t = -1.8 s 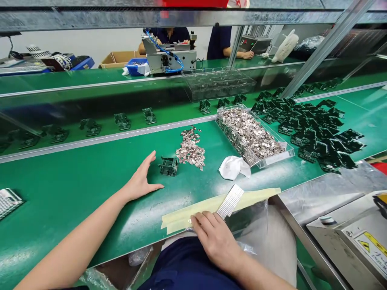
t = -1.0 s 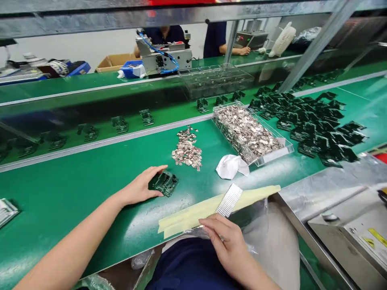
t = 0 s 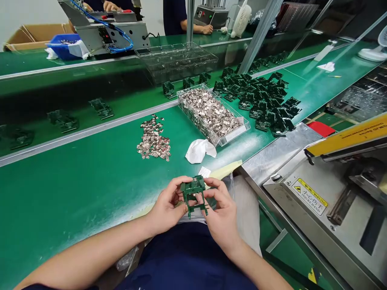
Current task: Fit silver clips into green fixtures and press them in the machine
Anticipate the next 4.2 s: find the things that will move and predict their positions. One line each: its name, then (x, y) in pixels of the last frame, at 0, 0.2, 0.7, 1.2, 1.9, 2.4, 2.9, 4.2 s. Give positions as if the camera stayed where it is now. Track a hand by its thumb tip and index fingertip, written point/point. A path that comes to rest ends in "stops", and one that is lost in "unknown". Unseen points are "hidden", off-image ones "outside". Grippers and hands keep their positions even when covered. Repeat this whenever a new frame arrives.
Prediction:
green plastic fixture: (194, 194) (196, 195) (196, 198) (206, 202) (205, 165) (209, 176) (214, 178) outside
left hand: (195, 202)/(192, 182) (193, 199)/(193, 183) (194, 198)/(193, 186) (205, 203)/(202, 189) (211, 170)/(202, 162) (208, 180)/(205, 165) (213, 179)/(210, 166) (351, 243)/(383, 212)
right hand: (199, 194)/(198, 199) (200, 194)/(200, 200) (201, 196)/(205, 201) (211, 202)/(215, 207) (202, 197)/(199, 204) (188, 203)/(191, 213) (219, 196)/(217, 198) outside

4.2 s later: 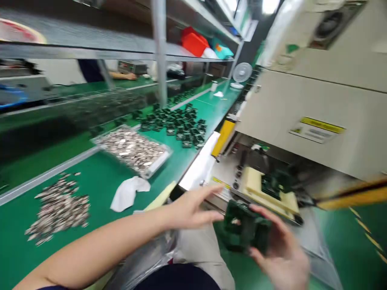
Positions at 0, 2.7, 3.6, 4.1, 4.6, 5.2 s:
green plastic fixture: outside outside outside outside (7, 164) outside
right hand: (247, 239)/(261, 212) (170, 201)/(163, 200) (154, 220)/(143, 219) (146, 217)/(138, 215) unknown

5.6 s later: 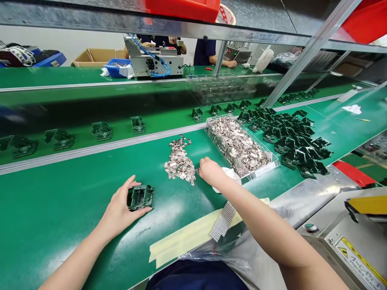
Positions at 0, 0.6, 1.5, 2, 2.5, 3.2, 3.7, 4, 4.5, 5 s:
green plastic fixture: (140, 197) (149, 197) (227, 207) (231, 217) (229, 220) (239, 207) (238, 203) (240, 207) (246, 216) (252, 221)
left hand: (148, 203)/(135, 175) (158, 206)/(149, 192) (231, 220)/(226, 198) (231, 222)/(230, 206) (234, 223)/(230, 210) (245, 215)/(236, 199) (251, 214)/(235, 197) (246, 214)/(239, 200) (243, 218)/(245, 205) (258, 228)/(254, 212)
right hand: (202, 169)/(202, 167) (215, 181)/(210, 176) (245, 220)/(243, 218) (235, 220)/(235, 221) (237, 222)/(240, 224) (224, 237)/(218, 246) (220, 235)/(219, 246) (243, 236)/(239, 241) (255, 218)/(250, 221) (264, 229)/(271, 216)

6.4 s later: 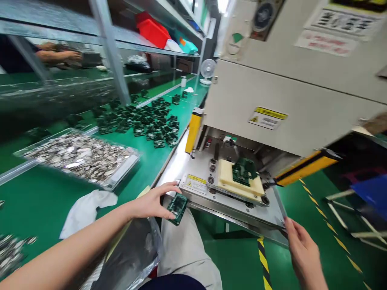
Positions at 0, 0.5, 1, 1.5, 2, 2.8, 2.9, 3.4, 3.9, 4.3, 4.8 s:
green plastic fixture: (177, 207) (139, 178) (6, 149) (23, 145) stops
green plastic fixture: hidden hidden hidden outside outside outside outside outside outside (75, 264) (94, 237)
left hand: (176, 218)/(184, 194) (108, 197)/(114, 167) (3, 155)/outside outside outside outside/(11, 279) outside/(16, 279) outside/(25, 281) outside/(37, 283) (74, 263)/(70, 250) (97, 238)/(92, 228)

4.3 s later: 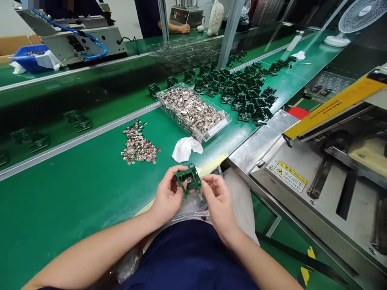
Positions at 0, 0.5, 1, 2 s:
green plastic fixture: (189, 180) (197, 170) (198, 166) (203, 173)
left hand: (190, 179)/(186, 169) (201, 172)/(194, 163) (203, 169)/(196, 159) (199, 176)/(199, 165)
right hand: (203, 182)/(204, 183) (188, 195)/(187, 201) (188, 197)/(189, 207) (204, 174)/(204, 180)

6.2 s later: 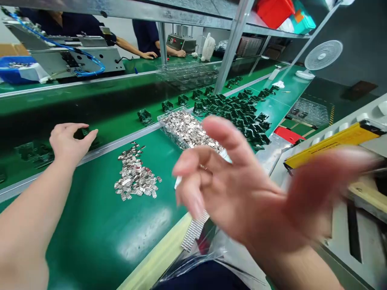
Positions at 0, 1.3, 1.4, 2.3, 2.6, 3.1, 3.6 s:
green plastic fixture: hidden (91, 220) (110, 211) (178, 221) (176, 225) (176, 231) (195, 241)
right hand: (200, 207)/(174, 146) (153, 289)/outside (154, 288)/outside (182, 220)/(185, 218) (184, 224)/(185, 224) (182, 234)/(191, 231) (203, 242)/(210, 240)

